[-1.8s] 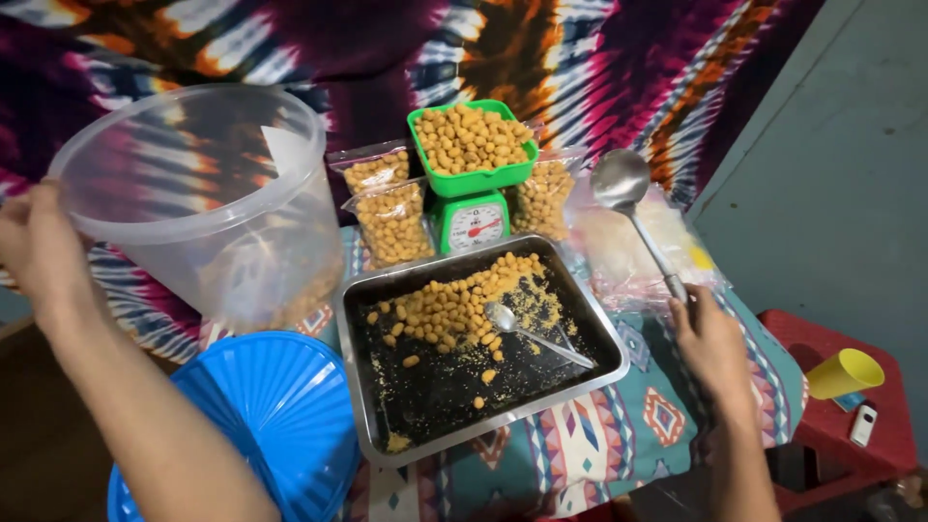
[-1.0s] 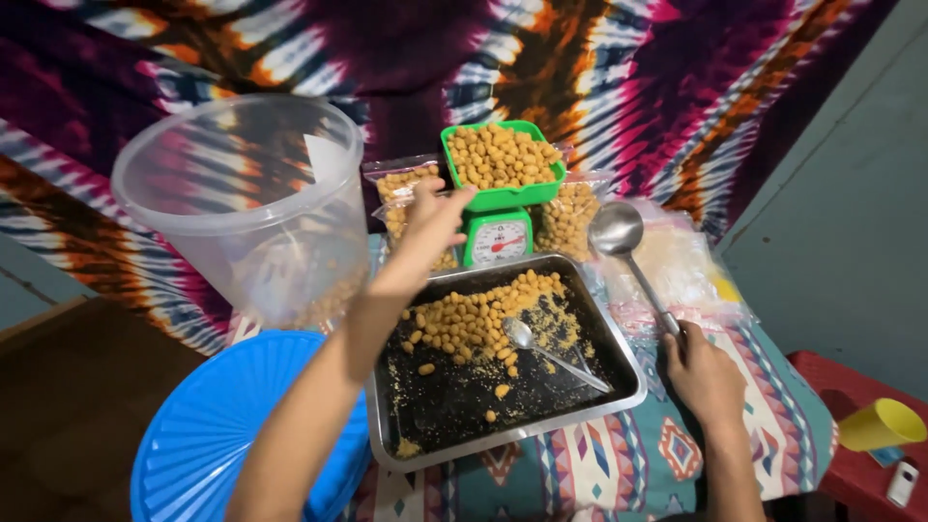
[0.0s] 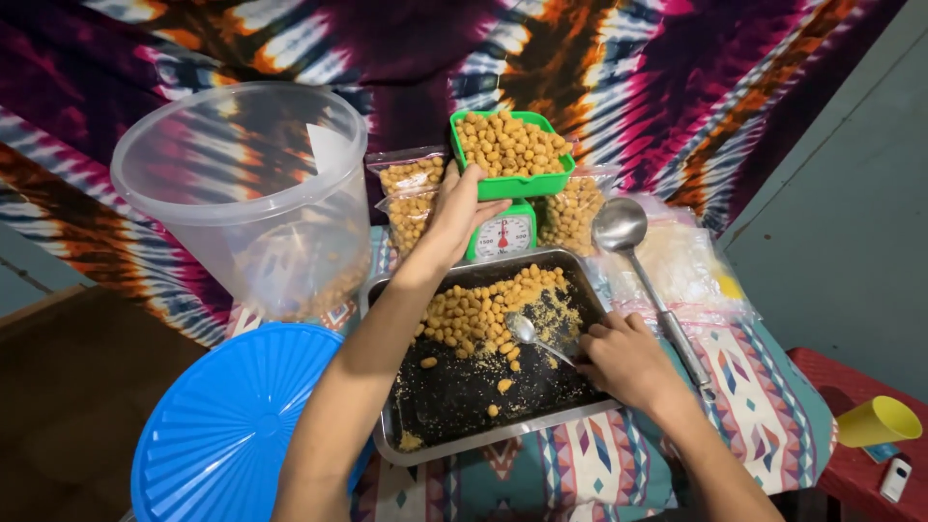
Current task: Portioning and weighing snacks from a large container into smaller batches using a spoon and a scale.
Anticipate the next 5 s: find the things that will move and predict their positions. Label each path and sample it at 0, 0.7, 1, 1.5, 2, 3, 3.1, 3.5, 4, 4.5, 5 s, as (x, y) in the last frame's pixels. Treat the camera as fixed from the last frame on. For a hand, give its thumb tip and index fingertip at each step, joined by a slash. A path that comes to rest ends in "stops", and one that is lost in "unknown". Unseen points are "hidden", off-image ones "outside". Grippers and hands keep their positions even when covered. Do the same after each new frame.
green scale bowl: (512, 155) (514, 153) (505, 181) (489, 215) (507, 284) (515, 328) (515, 327) (516, 328) (517, 325) (513, 321) (512, 315)
small metal spoon: (545, 345) (569, 321) (620, 330) (635, 336) (652, 342) stops
left hand: (484, 164)/(470, 156) (475, 165)/(468, 158) (454, 200)/(464, 208) (440, 238)/(435, 260) (465, 297)/(476, 287) (472, 309)/(481, 346) (473, 309)/(484, 332) (474, 309)/(483, 336) (478, 316)/(476, 377) (484, 325)/(469, 389) (494, 337)/(471, 374)
right hand: (582, 372)/(587, 356) (616, 362)/(622, 341) (670, 354)/(669, 333) (674, 359)/(685, 336) (561, 384)/(575, 313) (553, 379)/(566, 341) (552, 377)/(565, 341) (553, 377)/(565, 339) (561, 358)/(567, 325) (558, 349)/(562, 320) (560, 328)/(562, 326)

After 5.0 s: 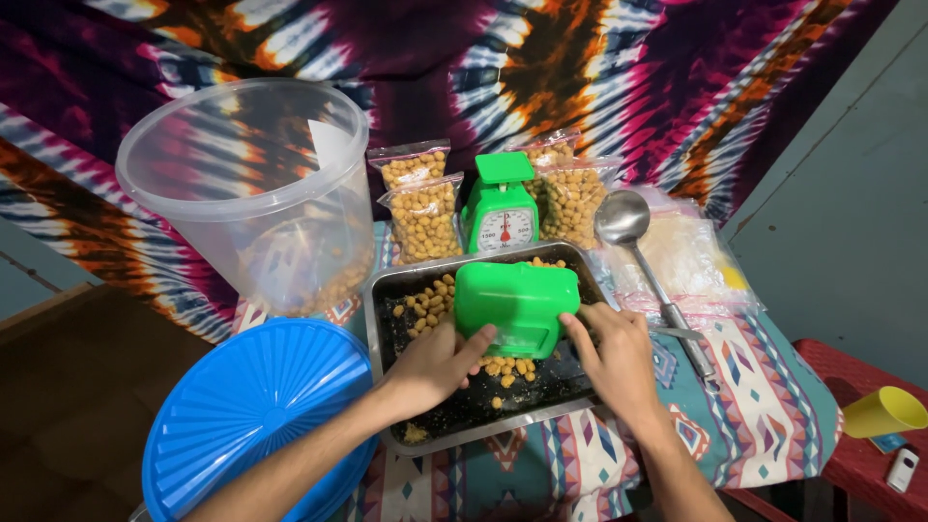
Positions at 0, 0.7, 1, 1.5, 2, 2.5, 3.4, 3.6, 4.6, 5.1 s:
green scale bowl: (515, 307) (511, 304) (511, 294) (511, 294) (516, 293) (511, 296) (511, 288) (514, 284) (523, 288) (528, 292)
left hand: (497, 329)/(474, 366) (496, 330)/(464, 350) (491, 322)/(461, 339) (489, 323)/(458, 312) (496, 328)/(456, 299) (488, 325)/(450, 305) (487, 325)/(448, 303) (490, 322)/(448, 298) (494, 347)/(453, 297) (510, 346)/(458, 307)
right hand: (563, 320)/(565, 318) (560, 298)/(572, 315) (563, 282)/(579, 311) (566, 281)/(590, 320) (574, 278)/(594, 319) (562, 277)/(589, 319) (560, 271)/(580, 301) (566, 269)/(585, 300) (577, 286)/(588, 307) (586, 287)/(594, 297)

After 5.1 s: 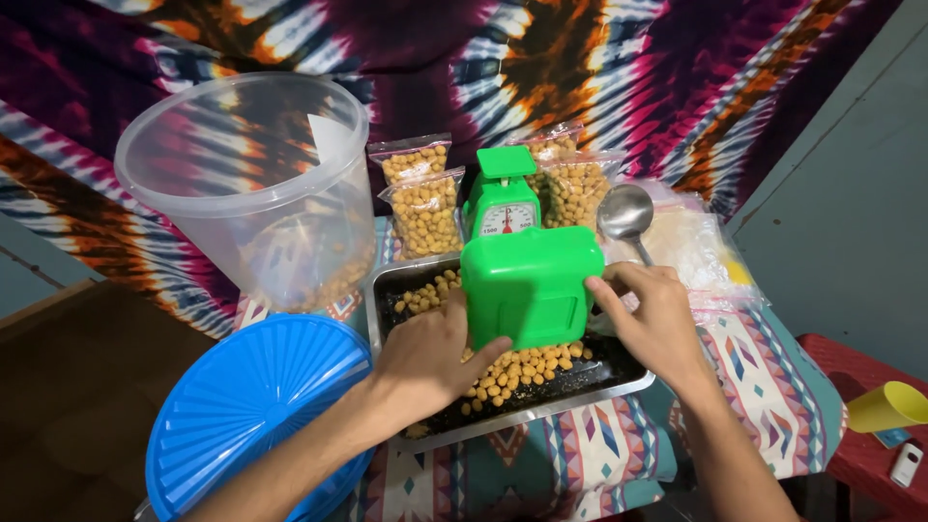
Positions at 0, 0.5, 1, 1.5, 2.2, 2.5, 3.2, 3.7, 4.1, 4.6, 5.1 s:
clear plastic bucket: (257, 191) (257, 191) (257, 191) (257, 191) (257, 191) (257, 191) (259, 193) (261, 185) (268, 182) (274, 183) (277, 185)
green scale bowl: (529, 286) (542, 270) (543, 210) (505, 144) stops
left hand: (512, 340)/(459, 302) (518, 316)/(480, 287) (486, 253)/(458, 199) (467, 158)/(450, 137) (461, 148)/(437, 117) (40, 103)/(63, 112) (139, 161)/(104, 142) (133, 178)/(66, 120) (124, 170)/(94, 110) (132, 148)/(126, 113) (134, 154)/(148, 123)
right hand: (588, 281)/(597, 291) (596, 328)/(613, 278) (627, 309)/(630, 268) (702, 299)/(691, 290) (689, 302)/(688, 294) (686, 329)/(696, 317) (687, 318)/(691, 326) (685, 317)/(688, 326) (684, 317)/(689, 327) (675, 320)/(683, 327) (684, 318)/(690, 332)

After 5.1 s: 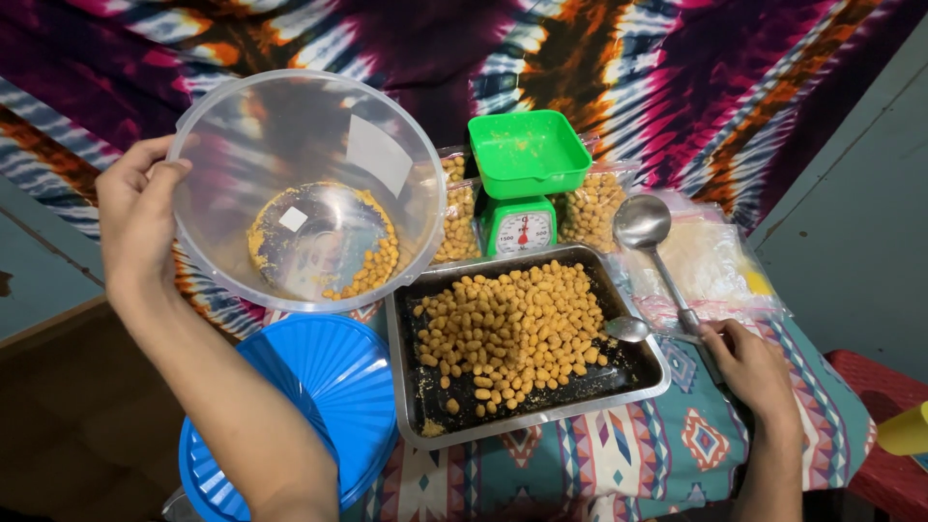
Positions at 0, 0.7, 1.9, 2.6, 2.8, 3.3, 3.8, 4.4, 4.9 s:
clear plastic bucket: (307, 193) (307, 192) (306, 192) (306, 191) (307, 191) (308, 191) (294, 188) (308, 213) (322, 212)
large metal ladle: (668, 277) (668, 277) (671, 282) (708, 264) (728, 255) (733, 245) stops
left hand: (183, 163)/(196, 135) (184, 166)/(199, 138) (183, 164)/(195, 136) (184, 165)/(196, 136) (183, 165)/(196, 137) (184, 167)/(195, 138) (164, 166)/(154, 129) (191, 172)/(188, 140) (208, 176)/(206, 141)
right hand: (704, 329)/(711, 344) (706, 329)/(711, 343) (706, 354)/(700, 308) (727, 343)/(731, 299) (740, 340)/(744, 295) (742, 330)/(750, 290) (740, 331)/(747, 290) (740, 328)/(753, 290) (734, 332)/(751, 299)

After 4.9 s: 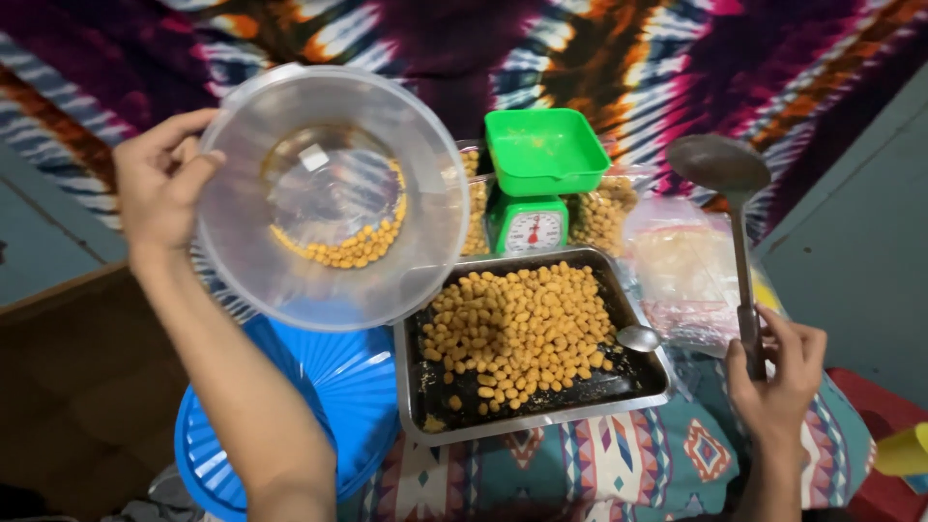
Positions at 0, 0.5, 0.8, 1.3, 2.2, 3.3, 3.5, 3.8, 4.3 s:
clear plastic bucket: (332, 197) (334, 200) (333, 202) (337, 207) (354, 195) (325, 171) (315, 164) (310, 167) (317, 184)
large metal ladle: (741, 252) (512, 242) (417, 256) (357, 244) (392, 251) (408, 172) (485, 124) (615, 112) (630, 48)
left hand: (220, 152)/(220, 116) (229, 152)/(232, 116) (228, 152)/(234, 114) (250, 155)/(255, 116) (270, 135)/(284, 106) (221, 123)/(232, 98) (204, 126)/(215, 98) (195, 124)/(208, 99) (200, 136)/(215, 103)
right hand: (741, 342)/(761, 309) (628, 313)/(599, 273) (530, 289)/(475, 260) (458, 254)/(394, 246) (452, 280)/(447, 262) (519, 172)/(492, 169) (616, 129)/(578, 130) (739, 120)/(704, 113) (747, 108)/(714, 50)

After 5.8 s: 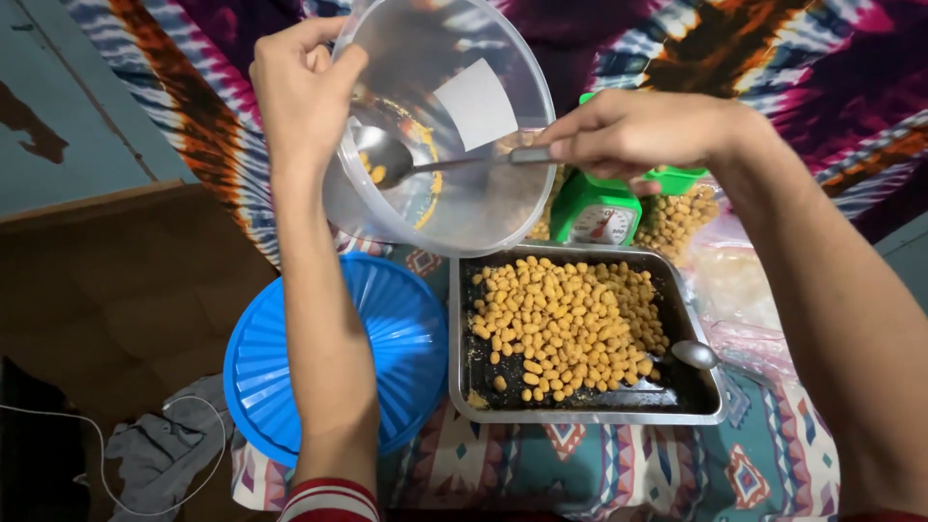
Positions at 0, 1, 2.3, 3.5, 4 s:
clear plastic bucket: (438, 128) (413, 117) (445, 157) (430, 129) (436, 148)
large metal ladle: (450, 164) (736, 115) (470, 224) (707, 109) hidden
left hand: (355, 54)/(366, 28) (303, 58)/(321, 31) (360, 82)/(366, 68) (330, 66)/(343, 46) (341, 77)/(353, 56)
right hand: (560, 156)/(524, 169) (833, 174)/(810, 130) (537, 232)/(463, 239) (862, 142)/(819, 158) unknown

